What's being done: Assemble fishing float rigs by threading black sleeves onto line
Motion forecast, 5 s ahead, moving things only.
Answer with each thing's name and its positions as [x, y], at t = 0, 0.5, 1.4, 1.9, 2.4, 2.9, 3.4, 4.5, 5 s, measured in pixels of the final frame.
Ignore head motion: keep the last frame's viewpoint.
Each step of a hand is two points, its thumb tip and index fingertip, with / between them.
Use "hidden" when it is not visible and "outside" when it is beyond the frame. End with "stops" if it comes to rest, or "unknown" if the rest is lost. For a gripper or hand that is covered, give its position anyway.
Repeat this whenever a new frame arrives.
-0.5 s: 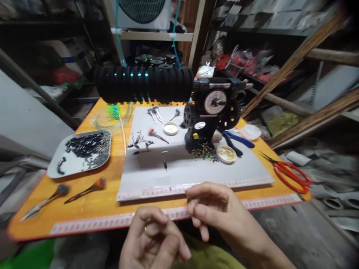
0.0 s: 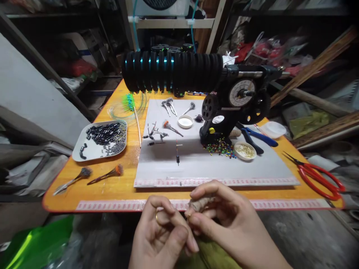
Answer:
fishing line rig with black sleeve and orange stops: [178, 159] [178, 159] [170, 156] [180, 164] [182, 168] [180, 167] [184, 156] [183, 162] [174, 163]
tiny gray sleeve: hidden hidden [172, 178] [182, 180] [184, 186] [183, 184] [189, 170] hidden hidden
small gold swivel: [188, 216] [187, 221] [192, 211] [195, 206] [192, 217] [193, 213] hidden hidden hidden
right hand: [185, 221]/[191, 203] [194, 222]/[190, 211] [200, 219]/[194, 226] [197, 204]/[199, 199] [196, 213]/[199, 210] [195, 211]/[199, 206] [206, 193]/[203, 189] [210, 181]/[221, 173] [219, 186]/[219, 187]

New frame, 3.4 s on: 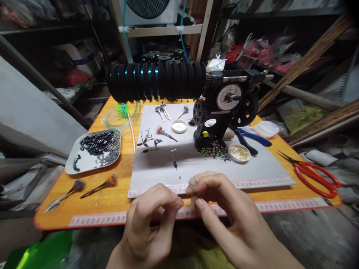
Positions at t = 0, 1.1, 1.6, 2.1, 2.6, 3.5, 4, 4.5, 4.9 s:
fishing line rig with black sleeve and orange stops: [175, 164] [173, 171] [164, 173] [171, 173] [167, 173] [172, 174] [169, 173] [164, 170] [164, 166]
left hand: [174, 205]/[180, 201] [181, 189]/[195, 193] [170, 188]/[179, 196] [180, 188]/[192, 192] [173, 189]/[181, 196] [185, 193]/[191, 198] [178, 185]/[181, 193] [173, 189]/[184, 188] [166, 185]/[177, 193]
right hand: [198, 202]/[194, 198] [200, 190]/[209, 182] [210, 194]/[206, 198] [203, 202]/[184, 199] [210, 192]/[222, 185] [204, 198]/[211, 201] [188, 187]/[182, 189] [191, 185]/[188, 196] [188, 186]/[181, 191]

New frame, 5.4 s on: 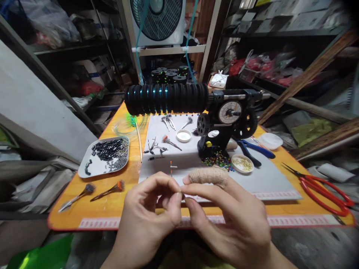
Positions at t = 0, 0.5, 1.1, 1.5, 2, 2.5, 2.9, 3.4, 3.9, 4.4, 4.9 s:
fishing line rig with black sleeve and orange stops: [172, 175] [172, 181] [176, 181] [177, 183] [174, 182] [178, 181] [173, 183] [172, 180] [174, 172] [189, 172] [190, 173]
tiny gray sleeve: hidden hidden hidden hidden hidden hidden hidden hidden [177, 180] [190, 180] [193, 181]
small gold swivel: hidden [188, 196] [184, 200] [185, 204] [188, 203] [189, 206] [185, 203] [189, 200] hidden hidden hidden
left hand: [177, 193]/[180, 197] [176, 201]/[183, 197] [181, 200]/[181, 206] [184, 204]/[186, 208] [184, 203]/[185, 208] [186, 204]/[184, 208] [181, 204]/[183, 208] [175, 200]/[178, 198] [173, 198]/[181, 196] [179, 194]/[183, 197] [179, 193]/[184, 197]
right hand: [193, 194]/[184, 192] [194, 199]/[191, 201] [191, 200]/[187, 206] [187, 203]/[191, 213] [192, 204]/[189, 213] [187, 202]/[186, 214] [192, 205]/[185, 199] [195, 202]/[190, 203] [193, 193]/[189, 198] [199, 193]/[195, 196] [203, 192]/[200, 193]

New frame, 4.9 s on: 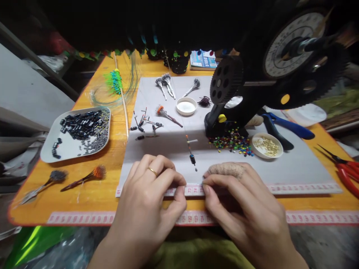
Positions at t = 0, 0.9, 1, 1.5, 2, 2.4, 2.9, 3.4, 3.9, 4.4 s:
fishing line rig with black sleeve and orange stops: [192, 159] [202, 157] [204, 157] [207, 157] [201, 156] [200, 159] [205, 158] [208, 157] [199, 159] [210, 201]
tiny gray sleeve: [196, 170] [207, 167] [208, 168] [211, 168] [206, 167] [206, 170] [210, 169] [211, 169] [212, 177] hidden
left hand: [176, 184]/[182, 190] [174, 181]/[183, 185] [174, 181]/[183, 185] [176, 180]/[182, 184] [183, 186]/[193, 196] [190, 185]/[201, 192] [174, 183]/[183, 189] [173, 181]/[180, 186] [176, 215]/[195, 233] [255, 248]/[264, 258]
right hand: [209, 184]/[205, 187] [222, 182]/[219, 185] [222, 182]/[218, 185] [222, 186]/[220, 186] [221, 186]/[218, 185] [222, 182]/[220, 186] [224, 183]/[221, 185] [221, 186]/[219, 186] [236, 201]/[234, 206] outside

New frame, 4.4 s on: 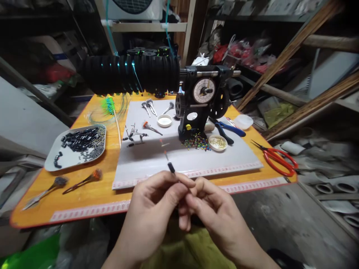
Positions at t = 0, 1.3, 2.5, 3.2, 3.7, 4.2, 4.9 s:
red-handled scissors: [277, 160] [279, 159] [257, 218] [264, 157] [256, 156] stops
fishing line rig with black sleeve and orange stops: [171, 167] [164, 163] [164, 164] [161, 170] [159, 168] hidden hidden
left hand: [188, 180]/[193, 185] [187, 172]/[191, 178] [174, 179]/[182, 182] [166, 203]/[173, 211] unknown
right hand: [187, 197]/[189, 206] [280, 159]/[278, 151] [228, 204]/[215, 187] [262, 149]/[257, 144] [141, 154]/[143, 175] [130, 44]/[134, 47] unknown

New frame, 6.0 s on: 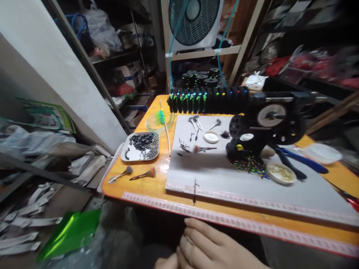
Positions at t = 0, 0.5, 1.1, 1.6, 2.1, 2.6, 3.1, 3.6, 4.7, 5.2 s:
fishing line rig with black sleeve and orange stops: [195, 198] [201, 192] [209, 184] [211, 187] [210, 187] [212, 187] [215, 188] [213, 188] stops
tiny gray sleeve: hidden hidden [135, 144] [194, 227] [195, 234] [196, 233] [198, 236] [198, 237] hidden [196, 236]

